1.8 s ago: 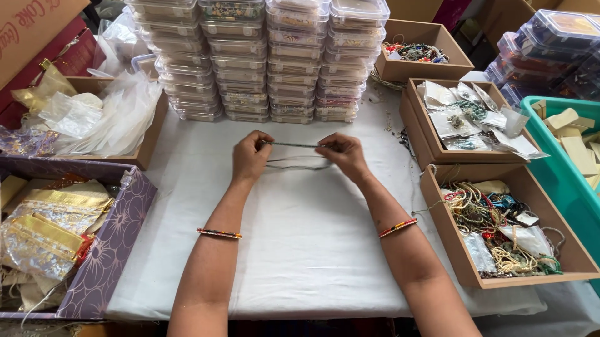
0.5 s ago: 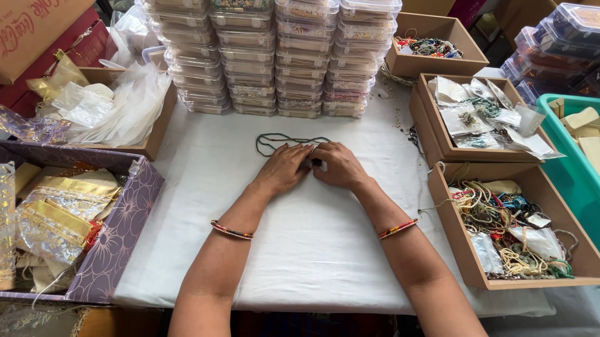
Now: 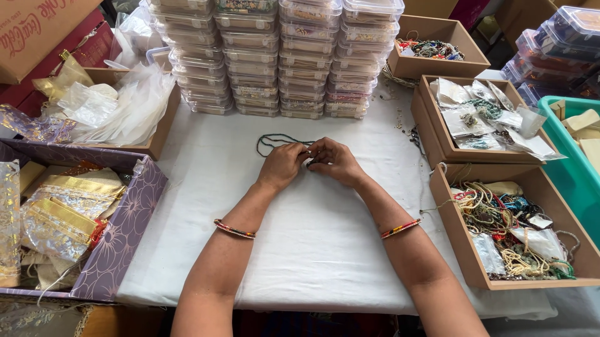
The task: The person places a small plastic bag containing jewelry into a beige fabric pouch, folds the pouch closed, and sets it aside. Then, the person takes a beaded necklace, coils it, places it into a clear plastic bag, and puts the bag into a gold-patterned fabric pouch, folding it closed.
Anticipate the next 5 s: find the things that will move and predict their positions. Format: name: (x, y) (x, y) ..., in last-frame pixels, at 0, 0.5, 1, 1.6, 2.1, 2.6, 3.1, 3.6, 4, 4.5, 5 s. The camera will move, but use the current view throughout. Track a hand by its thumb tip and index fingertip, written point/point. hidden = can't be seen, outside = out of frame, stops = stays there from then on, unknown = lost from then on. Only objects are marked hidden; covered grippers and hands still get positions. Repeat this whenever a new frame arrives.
dark green beaded necklace: (284, 143) (287, 143) (301, 145) (301, 140) (304, 151) (296, 141) (305, 146) (296, 135) (303, 148) stops
left hand: (307, 155)/(304, 155) (311, 153)/(308, 159) (305, 146)/(307, 152) (301, 142)/(304, 136) (297, 143)/(309, 151) (292, 142)/(296, 126) (298, 147)/(306, 150) (294, 146)/(302, 128) (309, 153)/(309, 156) (297, 149)/(301, 152) (297, 150)/(303, 154)
right hand: (310, 165)/(309, 151) (316, 150)/(313, 142) (316, 146)/(315, 136) (304, 158)/(310, 156) (315, 144)/(314, 151) (304, 161)/(304, 153) (319, 145)/(319, 142) (307, 160)/(303, 154) (318, 147)/(318, 146) (313, 152)/(315, 144) (314, 148)/(314, 142)

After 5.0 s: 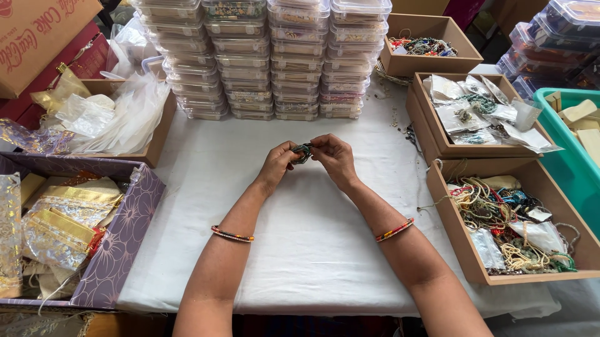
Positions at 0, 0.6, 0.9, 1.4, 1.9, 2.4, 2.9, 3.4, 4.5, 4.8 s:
dark green beaded necklace: (301, 154) (300, 154) (299, 155) (302, 154) (304, 157) (303, 163) (303, 162) (305, 163) (306, 171) (304, 172)
left hand: (295, 153)/(301, 156) (298, 154)/(303, 155) (297, 154)/(300, 154) (300, 152)/(301, 146) (300, 153)/(303, 148) (301, 153)/(303, 150) (300, 151)/(302, 147) (300, 151)/(298, 151) (131, 117)/(134, 108) (131, 104)/(133, 104)
right hand: (311, 150)/(311, 144) (300, 164)/(299, 143) (306, 158)/(303, 147) (309, 153)/(305, 144) (310, 149)/(306, 146) (306, 156)/(303, 150) (308, 155)/(305, 150) (309, 153)/(304, 149) (306, 164)/(304, 160) (306, 166)/(304, 161)

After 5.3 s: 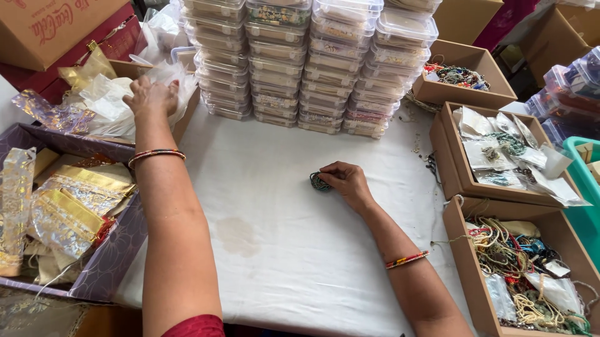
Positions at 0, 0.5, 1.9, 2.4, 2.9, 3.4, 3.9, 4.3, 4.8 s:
dark green beaded necklace: (320, 181) (320, 180) (319, 182) (320, 179) (323, 174) (323, 174) (324, 163) (327, 168) (322, 167)
small clear plastic zip bag: hidden (155, 85) (228, 64) (304, 148) (321, 153) (316, 152) (320, 157) (325, 163) (329, 166)
left hand: (175, 83)/(161, 90) (157, 93)/(159, 88) (226, 79)/(221, 69) (310, 156)/(314, 146) (312, 159)/(316, 156) (305, 156)/(306, 152) (312, 168)/(319, 154) (316, 172)/(329, 155) (314, 172)/(327, 156)
right hand: (322, 176)/(320, 171) (321, 176)/(320, 171) (320, 176)/(320, 172) (322, 174)/(321, 167) (324, 169)/(323, 163) (323, 170)/(322, 166) (328, 160)/(331, 156) (331, 161)/(336, 160) (328, 170)/(330, 164)

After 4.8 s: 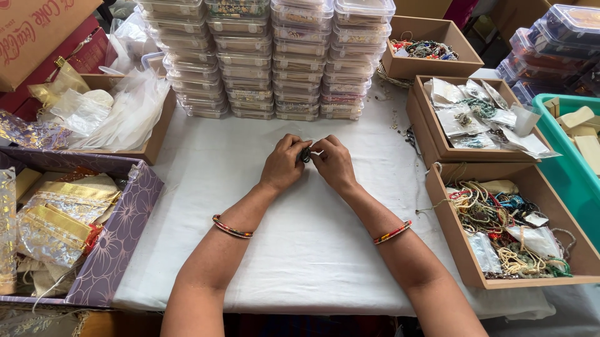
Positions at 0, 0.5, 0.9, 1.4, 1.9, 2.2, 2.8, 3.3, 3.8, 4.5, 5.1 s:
dark green beaded necklace: (306, 154) (300, 148) (314, 140) (301, 154) (296, 148) (306, 143) (304, 156) (312, 149) (308, 162) (305, 147) (315, 142)
small clear plastic zip bag: (312, 153) (308, 150) (313, 134) (305, 138) (291, 144) (293, 144) (295, 153) (304, 146) (305, 152) (294, 146) (301, 134)
left hand: (298, 160)/(309, 142) (290, 152)/(304, 139) (295, 139)/(283, 117) (298, 143)/(298, 141) (271, 126)/(268, 115) (286, 141)/(270, 122) (282, 147)/(274, 134) (291, 138)/(286, 139) (295, 142)/(288, 146) (284, 140)/(280, 149) (289, 142)/(295, 132)
right hand: (312, 156)/(313, 150) (309, 160)/(308, 149) (324, 134)/(325, 129) (318, 144)/(319, 130) (309, 150)/(311, 139) (298, 165)/(303, 151) (301, 166)/(309, 153) (314, 150)/(320, 136) (323, 147)/(330, 129) (309, 150)/(312, 144) (309, 158)/(314, 138)

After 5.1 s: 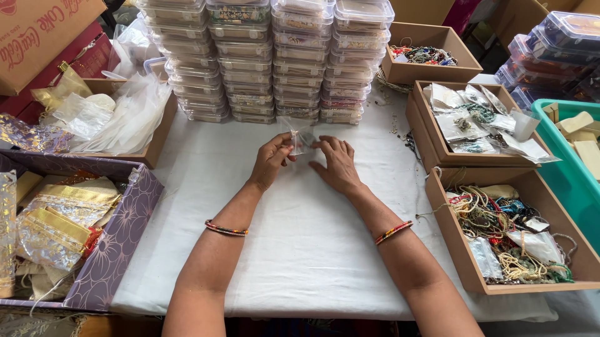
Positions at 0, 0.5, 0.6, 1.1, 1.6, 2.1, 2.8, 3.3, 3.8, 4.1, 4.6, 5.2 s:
dark green beaded necklace: (315, 147) (322, 150) (325, 147) (309, 150) (303, 142) (288, 152) (316, 156) (325, 154) (325, 149) (322, 160) (315, 158) (295, 175)
small clear plastic zip bag: (301, 139) (313, 140) (312, 133) (301, 152) (294, 145) (290, 151) (303, 147) (309, 152) (308, 144) (311, 167) (304, 174) (305, 152)
left hand: (289, 147)/(295, 137) (305, 170)/(310, 140) (302, 162)/(306, 136) (291, 143)/(286, 149) (286, 140)/(282, 138) (281, 142)/(283, 140) (284, 140)/(287, 141) (295, 148)/(294, 150) (291, 150)/(293, 146) (280, 144)/(289, 152) (281, 141)/(281, 144) (303, 154)/(309, 152)
right hand: (309, 163)/(314, 144) (318, 159)/(322, 137) (322, 152)/(324, 138) (329, 138)/(335, 129) (321, 144)/(327, 130) (322, 143)/(322, 131) (315, 157)/(323, 127) (327, 152)/(339, 127) (330, 148)/(338, 121) (352, 131)/(342, 128) (304, 167)/(308, 156) (323, 139)/(338, 120)

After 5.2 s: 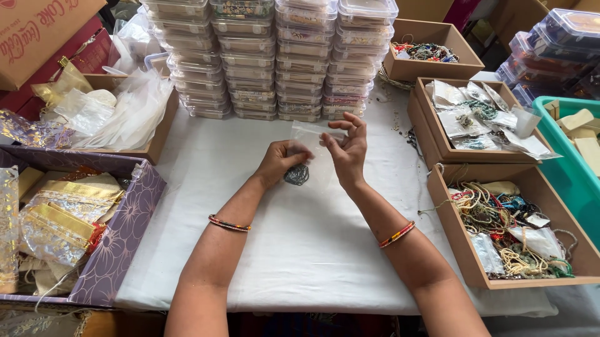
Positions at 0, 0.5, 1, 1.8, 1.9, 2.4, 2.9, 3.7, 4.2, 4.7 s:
dark green beaded necklace: (296, 173) (299, 168) (296, 161) (304, 156) (304, 154) (297, 156) (298, 159) (312, 153) (312, 152) (330, 141)
small clear plastic zip bag: (306, 150) (306, 150) (304, 156) (310, 144) (310, 141) (303, 144) (302, 147) (318, 141) (318, 141) (340, 134)
gold-patterned sheer fabric pouch: (8, 227) (8, 227) (8, 227) (8, 227) (8, 227) (8, 227) outside (249, 178) (260, 150) (274, 140)
left hand: (304, 152)/(310, 150) (302, 148)/(306, 146) (293, 145)/(302, 142) (306, 153)/(301, 127) (307, 154)/(304, 131) (250, 129)/(243, 117) (11, 196)/outside (238, 146)/(220, 115) (289, 172)/(262, 139) (278, 179)/(282, 155)
right hand: (324, 136)/(339, 118) (318, 144)/(314, 142) (330, 133)/(313, 144) (314, 151)/(315, 143) (315, 148)/(316, 140) (308, 147)/(307, 142) (308, 149)/(307, 144) (321, 142)/(322, 141) (322, 143)/(324, 140) (343, 136)/(359, 125)

